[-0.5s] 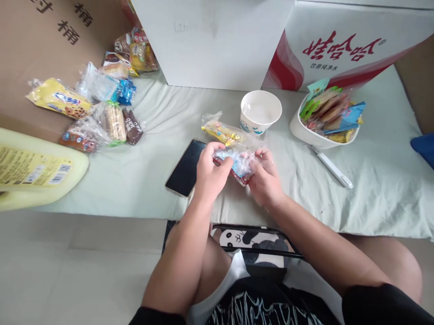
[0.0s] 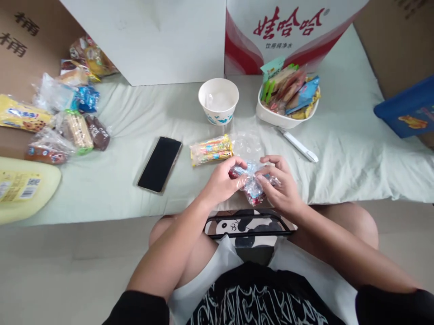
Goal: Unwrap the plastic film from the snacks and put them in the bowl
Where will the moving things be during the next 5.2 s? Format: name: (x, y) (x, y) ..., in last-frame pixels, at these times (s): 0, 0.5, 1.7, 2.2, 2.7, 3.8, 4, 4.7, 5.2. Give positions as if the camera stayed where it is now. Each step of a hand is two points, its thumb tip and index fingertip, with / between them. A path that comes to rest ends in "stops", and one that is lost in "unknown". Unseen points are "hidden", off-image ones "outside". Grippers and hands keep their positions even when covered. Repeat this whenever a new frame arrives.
blue snack packet: (251, 175) (267, 165) (272, 167) (267, 169) (261, 157) (256, 149) (244, 144) (270, 166) (270, 163)
clear plastic film: (253, 182) (275, 170) (277, 164) (274, 165) (263, 154) (260, 147) (249, 142) (277, 164) (286, 165)
white utility knife: (298, 144) (298, 144) (298, 144) (298, 144) (296, 141) (268, 167) (267, 167) (299, 141) (305, 141)
left hand: (249, 179)/(245, 171) (260, 163)/(253, 158) (266, 167)/(268, 168) (273, 168)/(263, 160) (255, 151)/(244, 145) (254, 148)/(236, 151) (238, 138)/(223, 145) (266, 161)/(260, 157) (259, 168)/(261, 154)
right hand: (255, 177)/(255, 179) (275, 170)/(271, 162) (261, 177)/(266, 145) (262, 178)/(260, 163) (300, 151)/(302, 139) (273, 174)/(269, 184) (275, 175)/(271, 184) (305, 149)/(301, 136) (288, 171)/(285, 173)

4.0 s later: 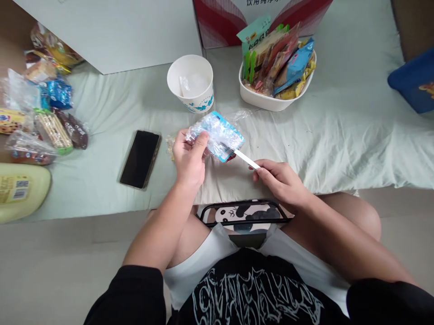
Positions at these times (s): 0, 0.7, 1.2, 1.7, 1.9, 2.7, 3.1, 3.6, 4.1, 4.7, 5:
blue snack packet: (220, 135) (250, 158) (251, 155) (249, 153) (249, 153) (249, 153) (249, 153) (242, 155) (240, 161) (240, 166) (250, 172)
red snack packet: hidden hidden hidden hidden hidden hidden hidden (258, 147) (258, 147) (252, 150) (248, 151)
clear plastic film: (216, 135) (252, 158) (263, 159) (262, 152) (246, 156) (246, 157) (237, 162) (244, 166) (233, 167) (240, 193) (240, 193)
white utility knife: (248, 160) (288, 128) (292, 128) stops
left hand: (207, 131)/(198, 137) (244, 154)/(240, 148) (240, 161)/(242, 146) (211, 148)/(204, 156) (217, 153)/(205, 165) (219, 155)/(215, 160) (216, 154)/(219, 154) (226, 167)/(234, 152) (205, 169)/(202, 173) (234, 175)/(227, 166) (244, 166)/(236, 169)
right hand: (255, 169)/(253, 178) (295, 137)/(291, 121) (271, 163)/(268, 165) (324, 139)/(317, 134) (273, 174)/(269, 165) (281, 154)/(274, 160) (273, 175)/(266, 172) (250, 183)/(247, 182) (251, 187)/(241, 189) (253, 172)/(259, 168) (244, 177)/(253, 163)

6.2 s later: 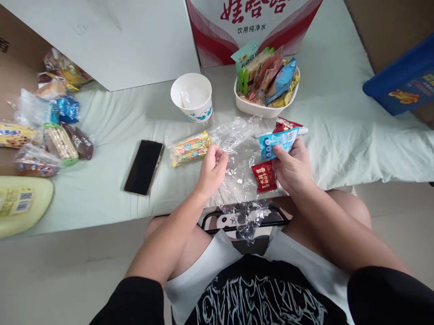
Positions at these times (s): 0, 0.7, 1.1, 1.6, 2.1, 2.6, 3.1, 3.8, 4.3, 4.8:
blue snack packet: (278, 144) (280, 83) (285, 66) (258, 85) (260, 101) stops
red snack packet: (287, 126) (253, 101) (231, 85) (231, 85) (231, 85) (231, 85) (231, 85) hidden hidden hidden
red snack packet: (264, 177) (264, 177) (264, 177) (264, 177) (264, 177) (273, 169) (301, 87) (254, 87) (257, 86) (257, 86)
clear plastic film: (242, 182) (237, 173) (229, 170) (232, 172) (231, 175) (235, 175) (237, 170) (236, 163) (235, 141) (240, 150)
left hand: (226, 153)/(220, 159) (227, 155)/(222, 159) (226, 154)/(220, 159) (226, 155)/(220, 161) (226, 155)/(219, 161) (225, 154)/(219, 159) (224, 153)/(218, 158) (224, 154)/(218, 159) (219, 151)/(214, 156) (190, 148)/(191, 148)
right hand: (274, 145)/(279, 136) (274, 102)/(277, 66) (286, 72)/(281, 58) (259, 89)/(249, 64) (268, 84)/(253, 62) (261, 176)/(274, 152) (283, 104)/(298, 72) (267, 97)/(262, 98) (261, 187)/(253, 147) (278, 129)/(271, 139)

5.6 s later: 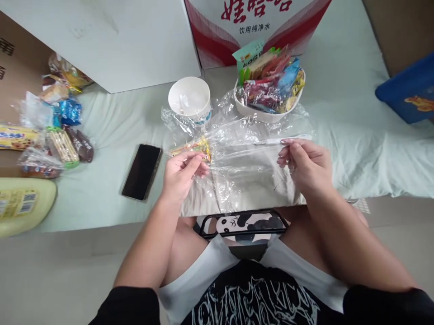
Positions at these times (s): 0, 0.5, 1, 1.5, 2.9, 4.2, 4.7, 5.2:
clear plastic film: (241, 152) (239, 185) (236, 189) (265, 213) (239, 167) (240, 167) (247, 162) (247, 165)
left hand: (203, 154)/(201, 158) (192, 166)/(182, 153) (190, 170)/(183, 171) (203, 160)/(198, 161) (234, 162)/(235, 159) (229, 167)/(216, 144) (233, 162)/(236, 159) (227, 161)/(229, 158)
right hand: (289, 141)/(280, 143) (301, 153)/(300, 152) (299, 154)/(300, 160) (348, 153)/(302, 157) (250, 166)/(250, 168) (253, 167)/(263, 141) (260, 162)/(260, 143) (264, 162)/(262, 157)

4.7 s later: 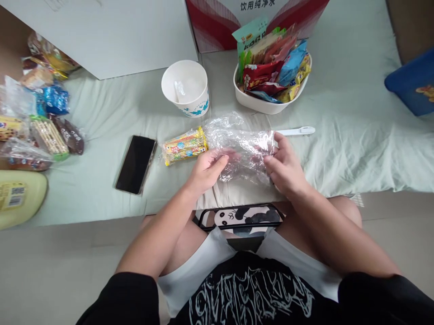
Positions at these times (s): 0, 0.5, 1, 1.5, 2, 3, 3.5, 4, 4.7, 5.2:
red snack packet: (260, 75) (260, 75) (260, 75) (260, 75) (260, 75) (260, 75) (260, 75) (260, 75) (260, 75) (289, 86)
clear plastic film: (245, 155) (246, 158) (243, 157) (240, 164) (246, 179) (247, 164) (187, 136) hidden hidden hidden
white bowl of snacks: (272, 82) (272, 82) (272, 82) (272, 82) (272, 82) (272, 82) (272, 82) (272, 82) (276, 76) (308, 85)
left hand: (231, 155)/(235, 153) (225, 155)/(227, 152) (229, 161)/(224, 152) (236, 163)/(237, 162) (242, 172)/(244, 168) (244, 173)/(237, 169) (192, 141)/(177, 147) (197, 100)/(194, 92) (211, 72)/(209, 75) (281, 102)/(275, 77)
right hand: (259, 156)/(260, 136) (264, 155)/(262, 150) (258, 154)/(265, 149) (245, 182)/(247, 179) (245, 169)/(245, 168) (243, 168)/(248, 161) (270, 144)/(269, 152) (290, 123)/(284, 133) (273, 114)/(269, 103) (314, 112)/(312, 107)

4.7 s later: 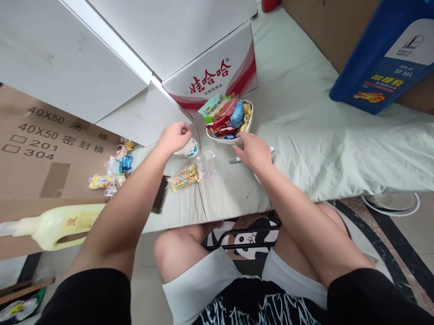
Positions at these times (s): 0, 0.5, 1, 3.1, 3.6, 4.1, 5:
yellow snack pack in clear film: (184, 177) (184, 177) (184, 177) (184, 177) (184, 177) (184, 177) (221, 186)
red snack packet: (222, 125) (245, 125) (277, 101) hidden hidden hidden hidden
white bowl of snacks: (229, 124) (252, 123) (284, 101) hidden (274, 46) stops
left hand: (189, 135)/(190, 135) (237, 138)/(232, 123) (266, 116)/(260, 98) unknown
right hand: (235, 147)/(235, 138) (267, 138)/(267, 134) (291, 124)/(302, 108) unknown

